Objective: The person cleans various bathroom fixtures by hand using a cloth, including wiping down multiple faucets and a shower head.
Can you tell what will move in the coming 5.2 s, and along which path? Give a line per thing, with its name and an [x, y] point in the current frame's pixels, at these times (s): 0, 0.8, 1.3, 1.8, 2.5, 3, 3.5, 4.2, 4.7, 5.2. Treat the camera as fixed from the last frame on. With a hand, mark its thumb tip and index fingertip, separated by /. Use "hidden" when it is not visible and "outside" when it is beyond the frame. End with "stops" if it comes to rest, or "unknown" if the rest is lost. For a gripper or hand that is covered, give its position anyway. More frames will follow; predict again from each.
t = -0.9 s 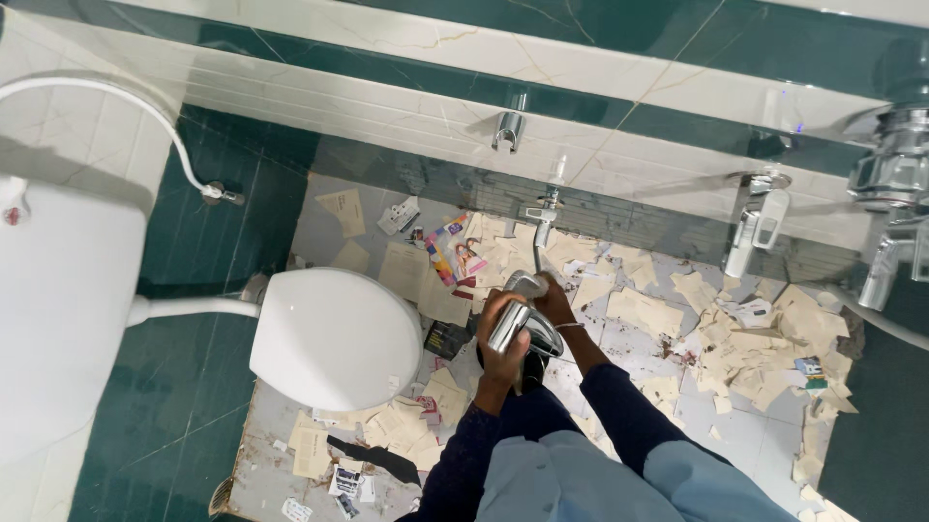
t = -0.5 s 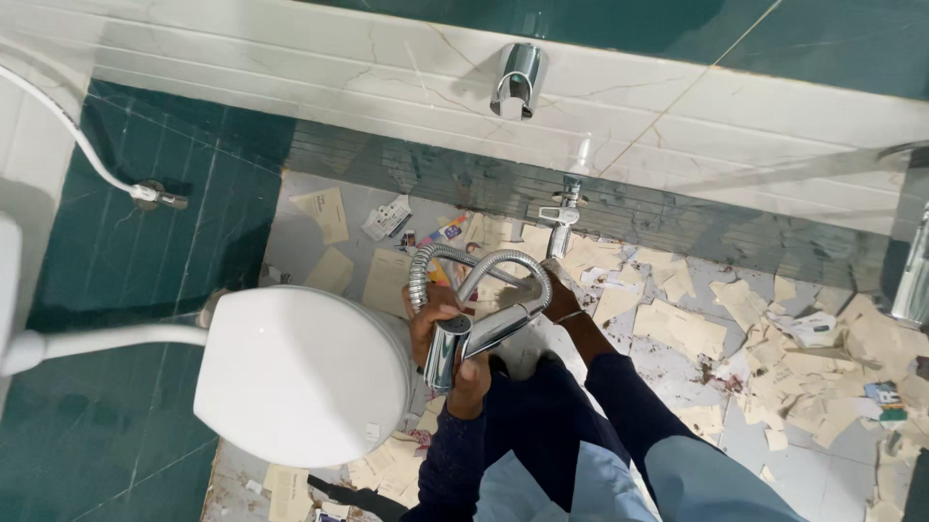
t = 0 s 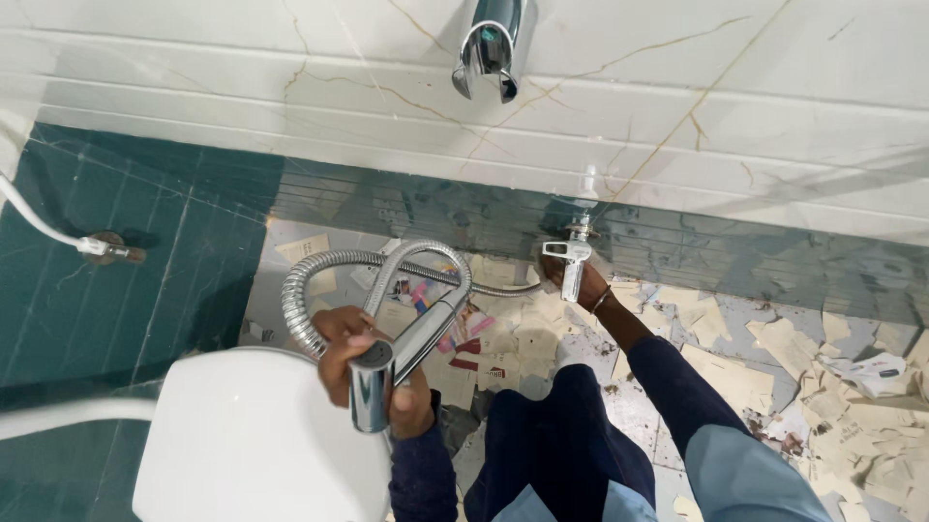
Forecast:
chrome hand sprayer with hose: [374, 380] [451, 335] [458, 339] [465, 346] [477, 354] [472, 356] [512, 348] [506, 270] [472, 216] [346, 252]
beige cleaning cloth: [526, 296] [521, 276] [507, 282] [574, 230] [514, 289] [552, 269] [476, 121] [492, 185] [522, 207] [494, 206]
left hand: [401, 396]/[363, 331] [480, 335]/[460, 299] [485, 341]/[471, 306] [492, 350]/[476, 318] [502, 357]/[489, 327] [499, 362]/[484, 331] [542, 359]/[532, 327] [541, 279]/[506, 242] [518, 215]/[467, 176] [367, 224]/[327, 223]
right hand: [548, 263]/[523, 241] [515, 277]/[526, 260] [519, 260]/[518, 251] [532, 251]/[541, 227] [545, 246]/[527, 235] [555, 223]/[551, 216] [465, 177]/[458, 118] [527, 140]/[545, 83] [536, 142]/[492, 135] [545, 125]/[501, 129]

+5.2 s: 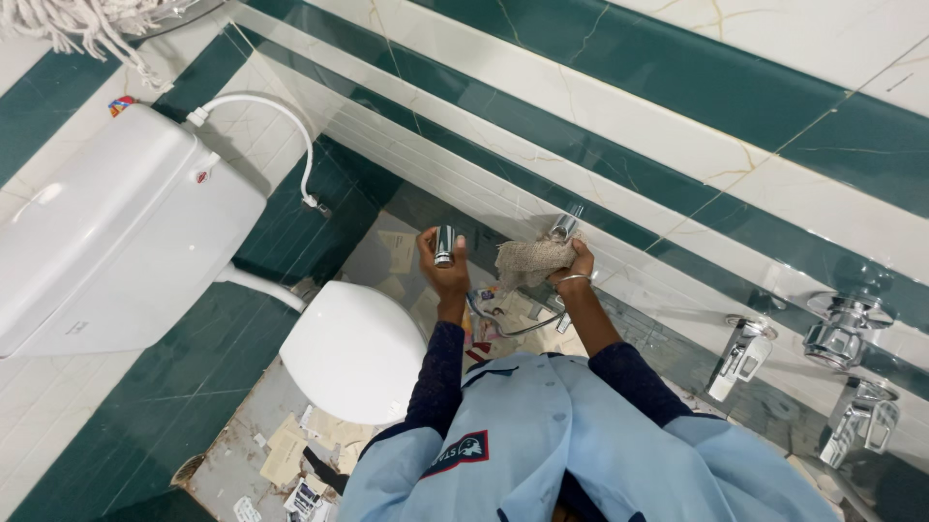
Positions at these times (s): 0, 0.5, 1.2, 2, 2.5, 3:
chrome hand sprayer with hose: [444, 246] [499, 243] [573, 212] [570, 199] [577, 199] [584, 199]
beige cleaning cloth: [531, 260] [537, 242] [583, 270] [598, 216] [580, 193] [624, 353]
left hand: [461, 237]/[442, 229] [524, 247]/[492, 233] [591, 232]/[568, 194] [577, 209]/[567, 187] [556, 201]/[561, 184] [606, 379]/[623, 361]
right hand: [575, 226]/[553, 220] [568, 221]/[544, 205] [601, 262]/[607, 247] [606, 225]/[618, 201] [572, 224]/[573, 193] [642, 373]/[638, 356]

